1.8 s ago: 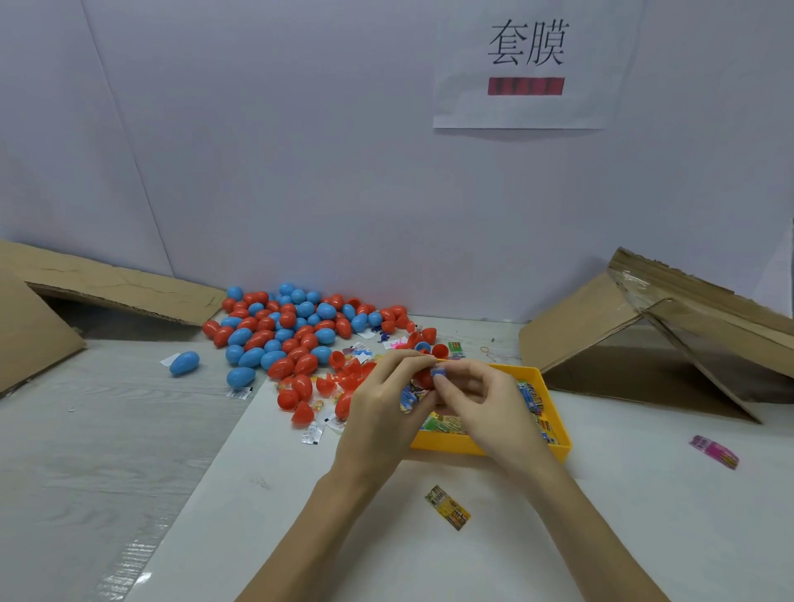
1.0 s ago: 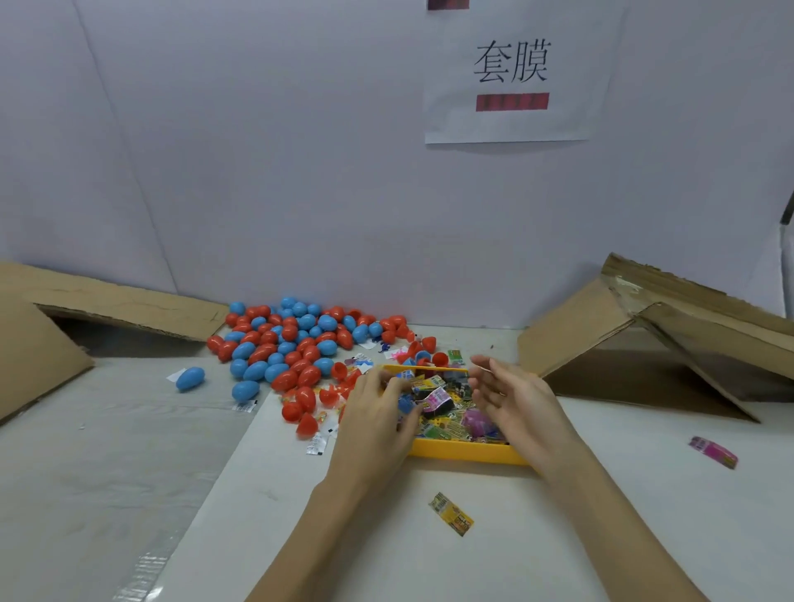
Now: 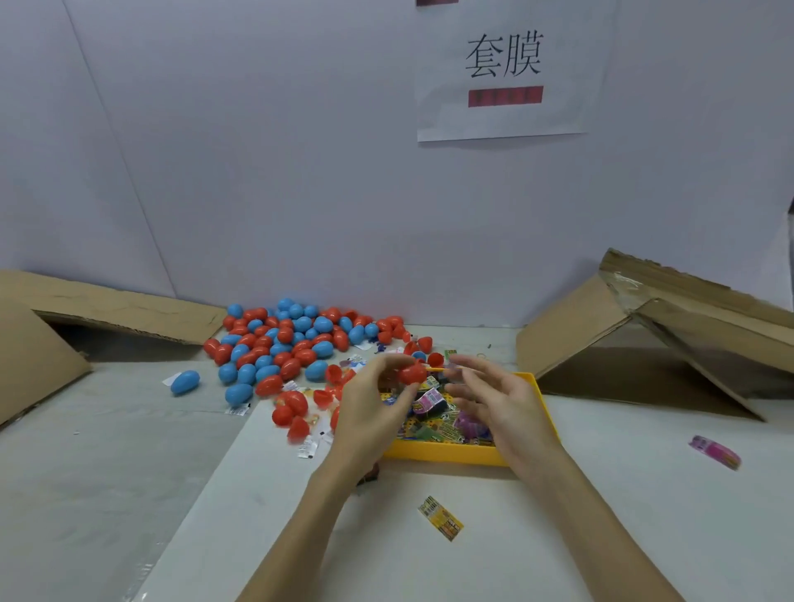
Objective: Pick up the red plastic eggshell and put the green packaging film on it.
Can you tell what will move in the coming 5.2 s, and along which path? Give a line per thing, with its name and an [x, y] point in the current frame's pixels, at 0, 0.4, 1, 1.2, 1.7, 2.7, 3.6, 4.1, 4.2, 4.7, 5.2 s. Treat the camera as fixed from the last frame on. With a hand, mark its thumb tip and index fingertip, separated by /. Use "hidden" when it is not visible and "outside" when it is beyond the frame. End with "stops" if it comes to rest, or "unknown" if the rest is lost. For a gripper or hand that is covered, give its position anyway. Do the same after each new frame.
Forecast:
red plastic eggshell: [413, 374] [428, 380] [433, 379] [434, 377] [414, 375] [404, 374] [404, 373] [396, 375] [391, 383] [386, 388] [395, 388]
green packaging film: hidden hidden hidden hidden hidden hidden [434, 414] [435, 381] stops
left hand: [420, 382]/[415, 358] [425, 377]/[426, 356] [433, 389]/[430, 361] [430, 383]/[429, 362] [406, 371]/[416, 364] [398, 366]/[406, 367] [395, 365]/[403, 364] [397, 368]/[415, 357] [415, 370]/[423, 365] [417, 375]/[415, 376] [424, 374]/[423, 366]
right hand: [466, 370]/[451, 359] [443, 384]/[435, 376] [451, 372]/[443, 366] [454, 365]/[443, 374] [457, 387]/[451, 375] [408, 420]/[420, 448] [438, 410]/[434, 401] [456, 379]/[450, 372] [453, 381]/[447, 372] [456, 365]/[460, 351] [429, 395]/[435, 388]

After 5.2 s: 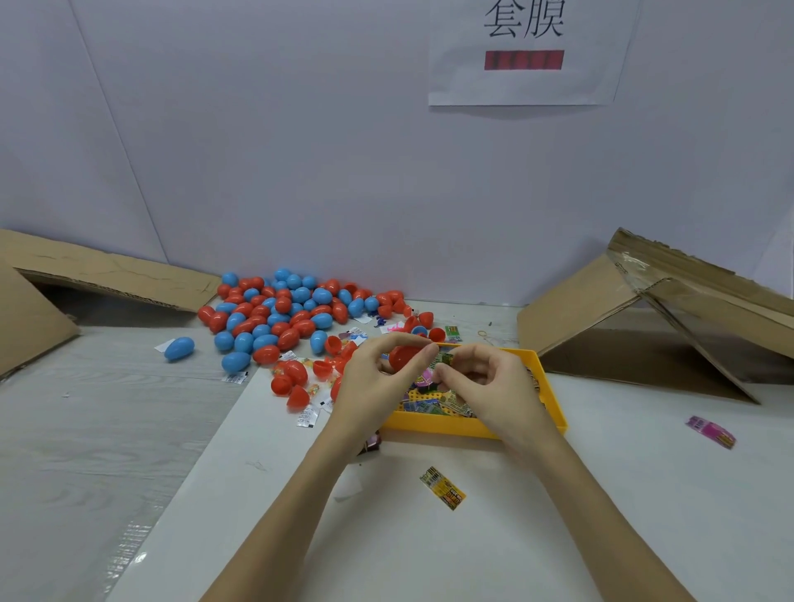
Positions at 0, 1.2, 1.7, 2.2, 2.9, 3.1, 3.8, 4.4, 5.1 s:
red plastic eggshell: [404, 357] [433, 354] [432, 357] [429, 353] [432, 342] [433, 341] [440, 360] [432, 346] [440, 347]
left hand: [432, 345]/[430, 338] [439, 362]/[430, 335] [437, 361]/[438, 334] [431, 357]/[425, 337] [435, 352]/[427, 326] [438, 354]/[432, 320] [428, 345]/[444, 327] [429, 347]/[432, 327] [443, 360]/[436, 331]
right hand: [435, 367]/[441, 361] [463, 346]/[459, 358] [455, 349]/[444, 363] [447, 353]/[452, 339] [449, 350]/[446, 335] [452, 348]/[444, 335] [447, 342]/[429, 339] [441, 358]/[439, 336] [457, 348]/[447, 330]

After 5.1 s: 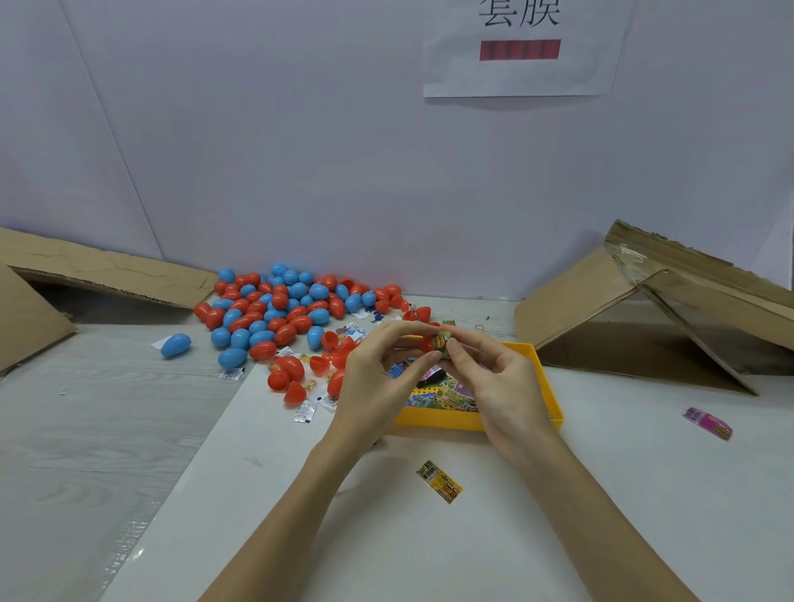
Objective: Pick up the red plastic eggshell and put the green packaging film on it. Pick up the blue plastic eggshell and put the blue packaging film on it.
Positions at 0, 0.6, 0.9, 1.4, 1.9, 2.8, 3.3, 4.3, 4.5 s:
red plastic eggshell: [435, 341] [428, 352] [444, 350] [731, 284] hidden hidden hidden hidden hidden
blue plastic eggshell: [314, 338] [314, 338] [314, 338] [314, 338] [351, 343] [432, 354] [435, 351] [387, 335] [388, 337]
left hand: [438, 353]/[432, 325] [432, 362]/[434, 335] [439, 370]/[440, 328] [411, 354]/[409, 345] [341, 331]/[340, 321] [438, 364]/[443, 349] [442, 367]/[431, 332] [389, 333]/[385, 318] [390, 334]/[383, 318]
right hand: [452, 341]/[443, 323] [434, 344]/[432, 334] [436, 351]/[435, 348] [560, 279]/[539, 282] [496, 336]/[476, 334] [457, 349]/[445, 339] [450, 345]/[448, 349] [428, 374]/[418, 365] [426, 372]/[418, 358]

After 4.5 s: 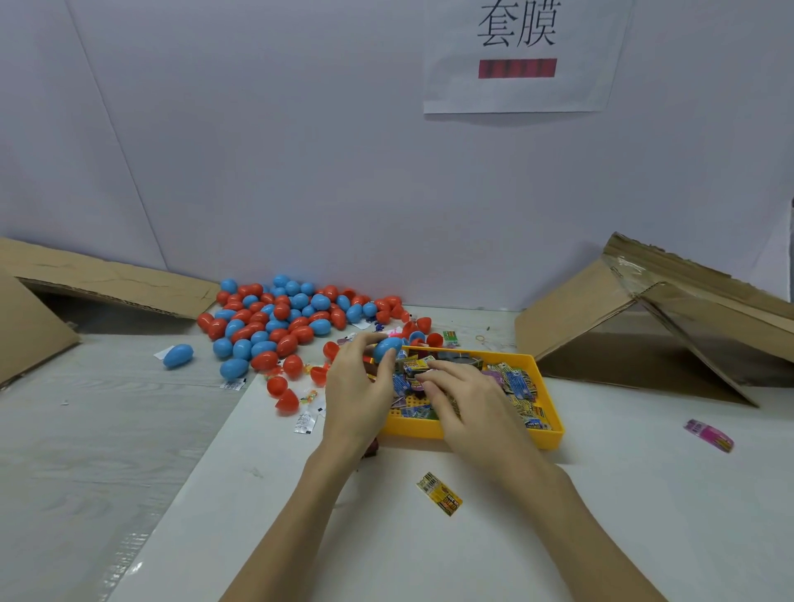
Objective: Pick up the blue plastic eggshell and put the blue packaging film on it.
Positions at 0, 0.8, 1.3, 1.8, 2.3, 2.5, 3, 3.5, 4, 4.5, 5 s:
blue plastic eggshell: [388, 349] [385, 352] [386, 353] [386, 353] [387, 352] [390, 351] [405, 367] [405, 369] [406, 364] [431, 367] [430, 358]
blue packaging film: hidden hidden hidden hidden [431, 379] [435, 375] [432, 376] [444, 369] [441, 364] [452, 366] [445, 356]
left hand: [391, 346]/[384, 330] [391, 350]/[383, 335] [391, 351]/[384, 335] [391, 351]/[384, 334] [392, 348]/[383, 332] [397, 350]/[387, 332] [424, 368]/[434, 358] [435, 367]/[433, 365] [427, 359]/[432, 353] [438, 374]/[435, 348] [432, 364]/[427, 343]
right hand: [426, 383]/[418, 369] [407, 400]/[393, 403] [403, 401]/[395, 408] [402, 401]/[393, 402] [434, 383]/[423, 367] [440, 378]/[439, 367] [437, 371]/[446, 375] [452, 350]/[445, 353] [450, 362]/[446, 366] [456, 353]/[452, 363] [453, 357]/[452, 347]

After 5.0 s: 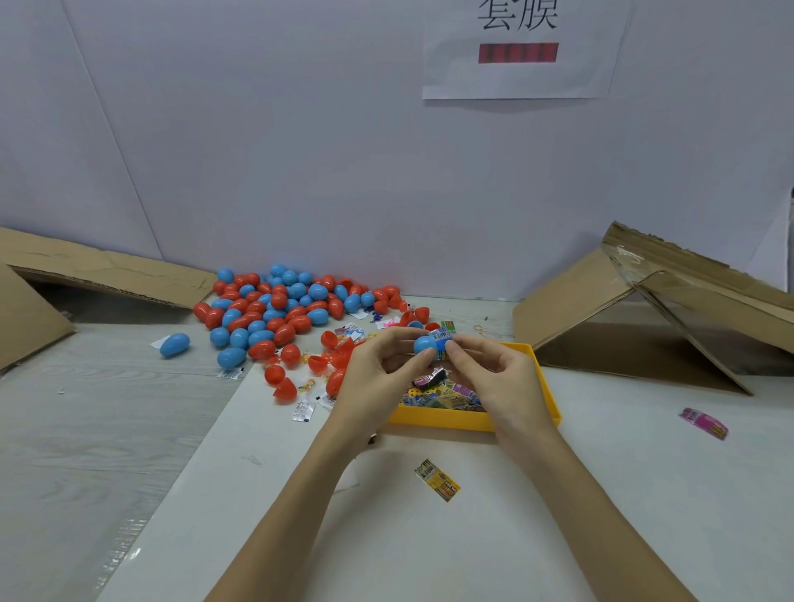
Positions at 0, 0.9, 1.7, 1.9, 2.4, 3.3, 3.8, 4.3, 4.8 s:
blue packaging film: [443, 344] [447, 339] [438, 351] [438, 353] [436, 358] [427, 348] [438, 344] [436, 337] [443, 343]
left hand: [431, 352]/[425, 332] [441, 355]/[430, 320] [424, 339]/[433, 316] [428, 339]/[431, 314] [421, 340]/[435, 325] [410, 328]/[425, 319] [422, 330]/[433, 315] [425, 339]/[427, 328] [431, 353]/[436, 320]
right hand: [451, 346]/[451, 335] [450, 342]/[447, 330] [442, 337]/[420, 341] [442, 336]/[418, 343] [440, 336]/[419, 340] [442, 341]/[421, 339] [447, 338]/[427, 338] [449, 343]/[437, 332] [444, 345]/[436, 340]

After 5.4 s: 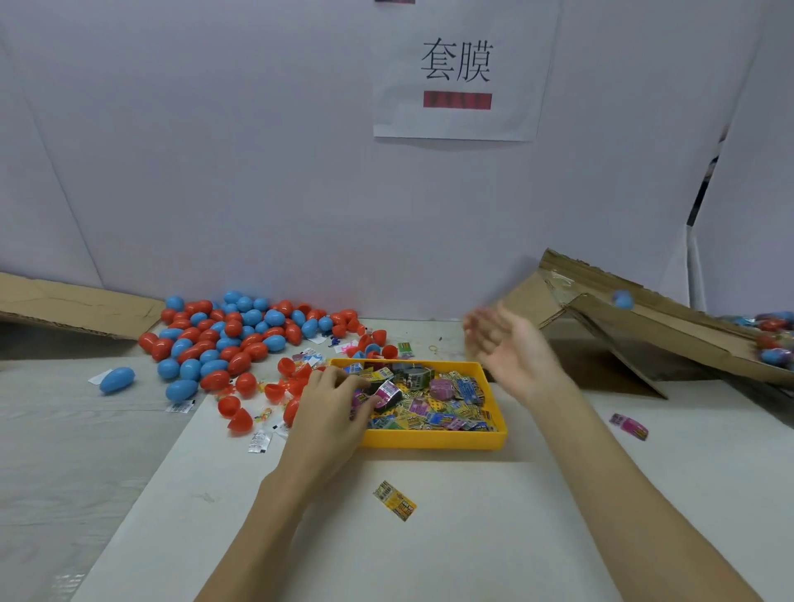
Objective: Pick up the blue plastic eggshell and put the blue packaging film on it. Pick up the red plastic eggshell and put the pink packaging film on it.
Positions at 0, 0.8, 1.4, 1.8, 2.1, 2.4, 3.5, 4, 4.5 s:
red plastic eggshell: [239, 364] [316, 373] [387, 381] [397, 380] [394, 379] [389, 379] [359, 371] [370, 377] [366, 381]
left hand: [376, 395]/[369, 379] [272, 343]/[267, 351] [399, 379]/[385, 366] [399, 388]/[395, 359] [401, 391]/[397, 359] [387, 377]/[390, 359] [363, 369]/[372, 353] [383, 372]/[378, 359] [377, 379]/[387, 360]
right hand: [492, 307]/[469, 311] [433, 360]/[412, 365] [405, 375]/[396, 354] [413, 361]/[401, 362] [407, 367]/[397, 366] [404, 373]/[401, 369] [419, 371]/[410, 369] [422, 368]/[412, 387] [422, 379]/[414, 379]

